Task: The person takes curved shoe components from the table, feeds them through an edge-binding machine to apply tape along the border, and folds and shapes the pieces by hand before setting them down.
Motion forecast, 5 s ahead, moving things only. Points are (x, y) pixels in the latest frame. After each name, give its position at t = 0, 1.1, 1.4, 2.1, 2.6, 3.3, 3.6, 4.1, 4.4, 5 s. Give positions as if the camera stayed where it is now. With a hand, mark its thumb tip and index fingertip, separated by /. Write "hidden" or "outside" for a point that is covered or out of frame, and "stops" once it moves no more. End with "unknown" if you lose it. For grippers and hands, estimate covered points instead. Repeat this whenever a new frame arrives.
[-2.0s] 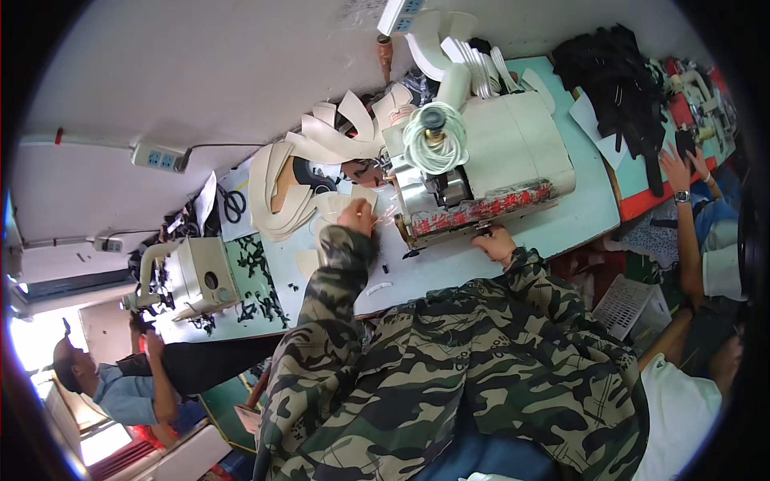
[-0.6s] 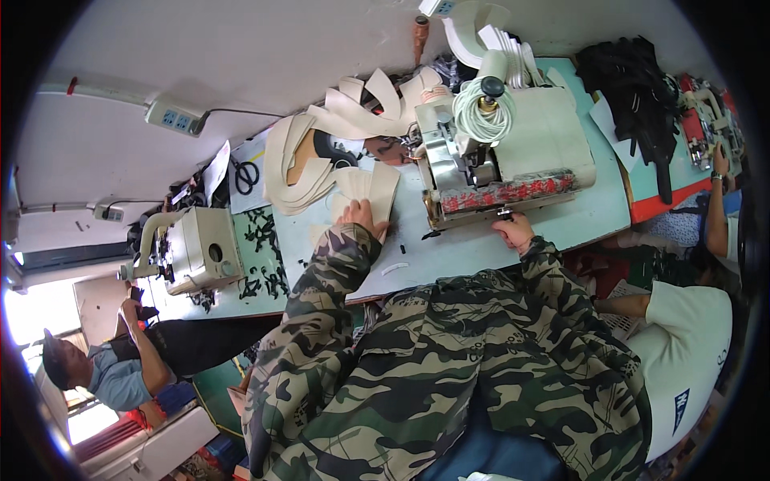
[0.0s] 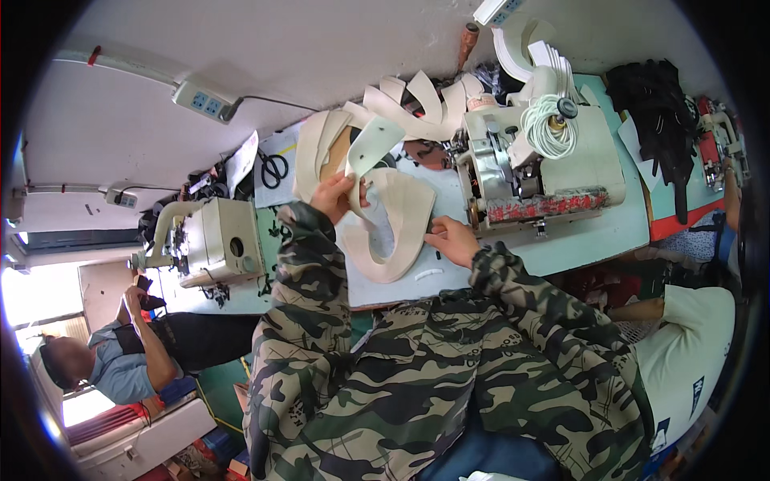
stack of curved beige shoe pieces: (409, 226) (443, 237) (419, 220) (473, 222) (506, 238) (505, 220) (497, 227) (512, 228) (517, 242) (515, 232)
curved beige shoe piece: (366, 156) (416, 151) (446, 164) stops
left hand: (354, 179)/(362, 182) (414, 184)/(393, 163) (420, 211)/(416, 201) (433, 182)/(434, 146) (488, 190)/(480, 191) (512, 218)/(495, 210) (487, 211)/(497, 221) (507, 211)/(518, 223) (500, 192)/(503, 181) (492, 189)/(483, 189)
right hand: (425, 239)/(432, 228) (443, 231)/(447, 217) (423, 234)/(428, 208) (484, 233)/(474, 215) (517, 239)/(509, 237) (502, 253)/(507, 248) (504, 253)/(512, 241) (512, 256)/(516, 236) (525, 258)/(522, 234) (524, 235)/(519, 215)

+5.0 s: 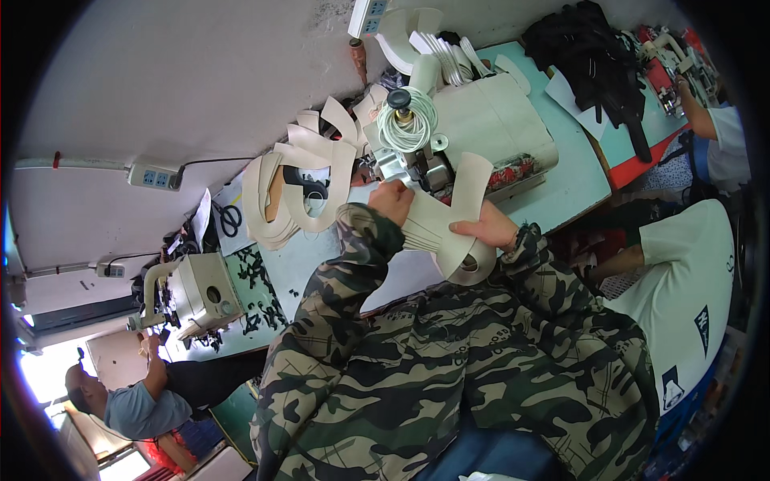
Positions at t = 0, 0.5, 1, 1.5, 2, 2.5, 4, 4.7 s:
stack of curved beige shoe pieces: (448, 226) (446, 220) (446, 218) (444, 216) (445, 214) (446, 215) (464, 222) (373, 236)
left hand: (414, 191)/(408, 193) (415, 200)/(418, 207) (413, 197)/(410, 200) (406, 192)/(401, 193) (409, 190)/(403, 188) (401, 189)/(398, 196) (414, 185)/(412, 197) (362, 243)/(403, 204)
right hand: (454, 227)/(447, 209) (451, 233)/(442, 212) (449, 231)/(440, 209) (446, 222)/(436, 202) (446, 220)/(438, 199) (446, 223)/(438, 202) (462, 245)/(457, 224) (404, 296)/(396, 241)

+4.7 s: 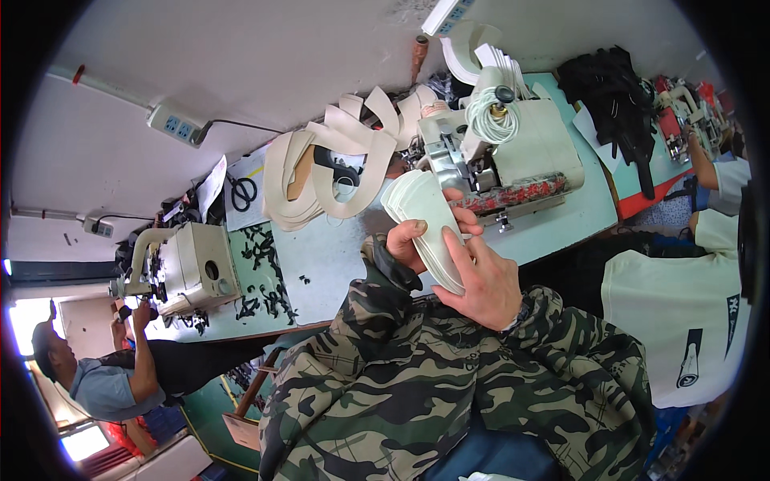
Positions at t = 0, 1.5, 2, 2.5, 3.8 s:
stack of curved beige shoe pieces: (427, 222) (374, 212) (391, 206) (386, 204) (391, 239)
left hand: (422, 226)/(460, 197) (376, 211)/(419, 193) (392, 216)/(424, 188) (394, 218)/(428, 185) (373, 270)/(369, 257)
right hand: (444, 288)/(451, 231) (420, 179)/(420, 153) (440, 166)/(437, 171) (436, 173)/(436, 177) (415, 272)/(426, 267)

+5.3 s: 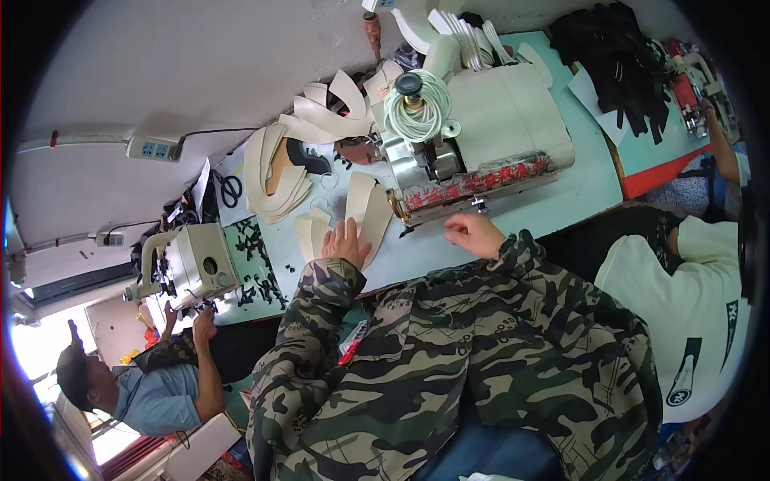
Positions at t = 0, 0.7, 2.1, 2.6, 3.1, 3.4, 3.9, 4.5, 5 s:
curved beige shoe piece: hidden (364, 182) (437, 202) (434, 186) (448, 171) (450, 170) (455, 167) (508, 153) (514, 203)
left hand: (365, 248)/(352, 222) (377, 198)/(366, 190) (409, 202)/(406, 210) (411, 169)/(410, 180) (421, 177)/(417, 172) (411, 168)/(407, 173) (419, 168)/(412, 167) (422, 170)/(417, 186) (482, 219)/(482, 227)
right hand: (447, 237)/(449, 228) (475, 236)/(473, 235) (484, 185)/(486, 178) (470, 188)/(470, 185) (501, 193)/(499, 179) (503, 201)/(501, 186) (514, 192)/(514, 177) (522, 246)/(522, 224) (514, 217)/(507, 204)

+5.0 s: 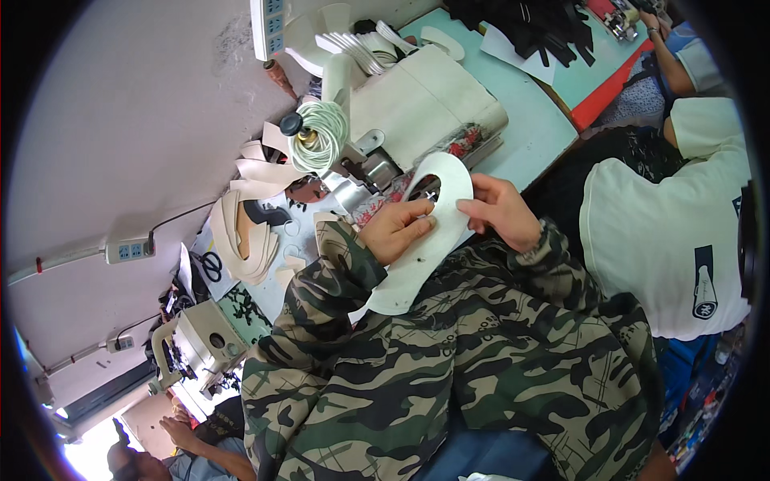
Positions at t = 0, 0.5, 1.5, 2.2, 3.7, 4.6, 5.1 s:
curved beige shoe piece: (450, 192) (459, 184) (513, 132) (537, 142) stops
curved beige shoe piece: hidden hidden hidden (306, 248) (387, 182) (426, 155) (439, 196)
black round machine knob: (291, 124) (291, 124) (291, 124) (309, 119) (286, 121) stops
left hand: (431, 219)/(436, 225) (439, 198)/(443, 217) (334, 251)/(315, 244) (301, 245)/(303, 239) (360, 187)/(357, 201) (382, 193)/(399, 211) (412, 223)/(417, 229)
right hand: (462, 205)/(453, 193) (460, 204)/(452, 197) (533, 140)/(531, 142) (294, 138)/(297, 125) (426, 185)/(419, 174) (441, 255)/(428, 238) (450, 210)/(445, 208)

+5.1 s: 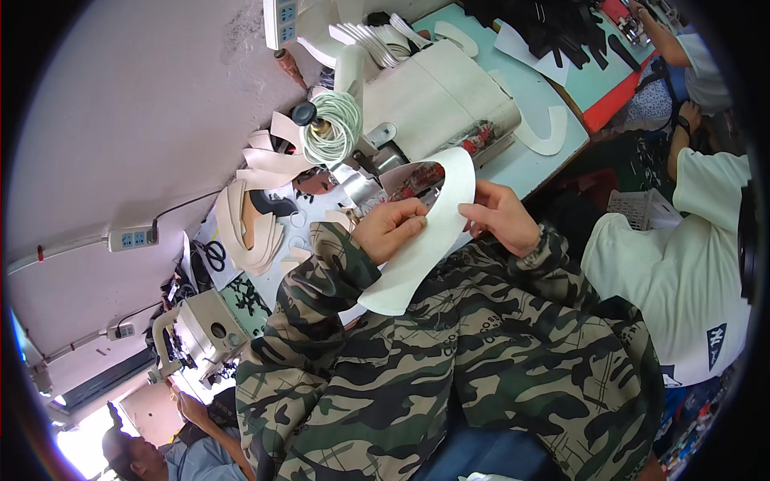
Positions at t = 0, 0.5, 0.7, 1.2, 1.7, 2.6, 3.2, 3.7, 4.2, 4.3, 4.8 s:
curved beige shoe piece: (450, 195) (464, 184) (462, 182) (441, 162) (458, 168) (540, 96) (547, 140) stops
metal adjustment screw: (468, 201) (468, 201) (468, 201) (468, 201) (468, 201) (468, 201) (468, 201) (461, 203) (456, 198) (452, 198) (449, 202)
left hand: (421, 221)/(426, 228) (441, 198)/(437, 216) (449, 207)/(440, 223) (422, 175)/(432, 186) (420, 165)/(432, 190) (492, 62)/(509, 43) (335, 263)/(316, 251) (322, 220)/(311, 212) (326, 199)/(316, 191) (313, 194)/(312, 191) (318, 180)/(331, 185)
right hand: (461, 210)/(455, 208) (461, 202)/(454, 193) (463, 207)/(453, 191) (451, 226)/(448, 211) (461, 162)/(444, 149) (569, 102)/(562, 97) (535, 165)/(535, 175) (436, 214)/(443, 214) (432, 213)/(435, 212) (428, 213)/(429, 212) (442, 210)/(452, 206)

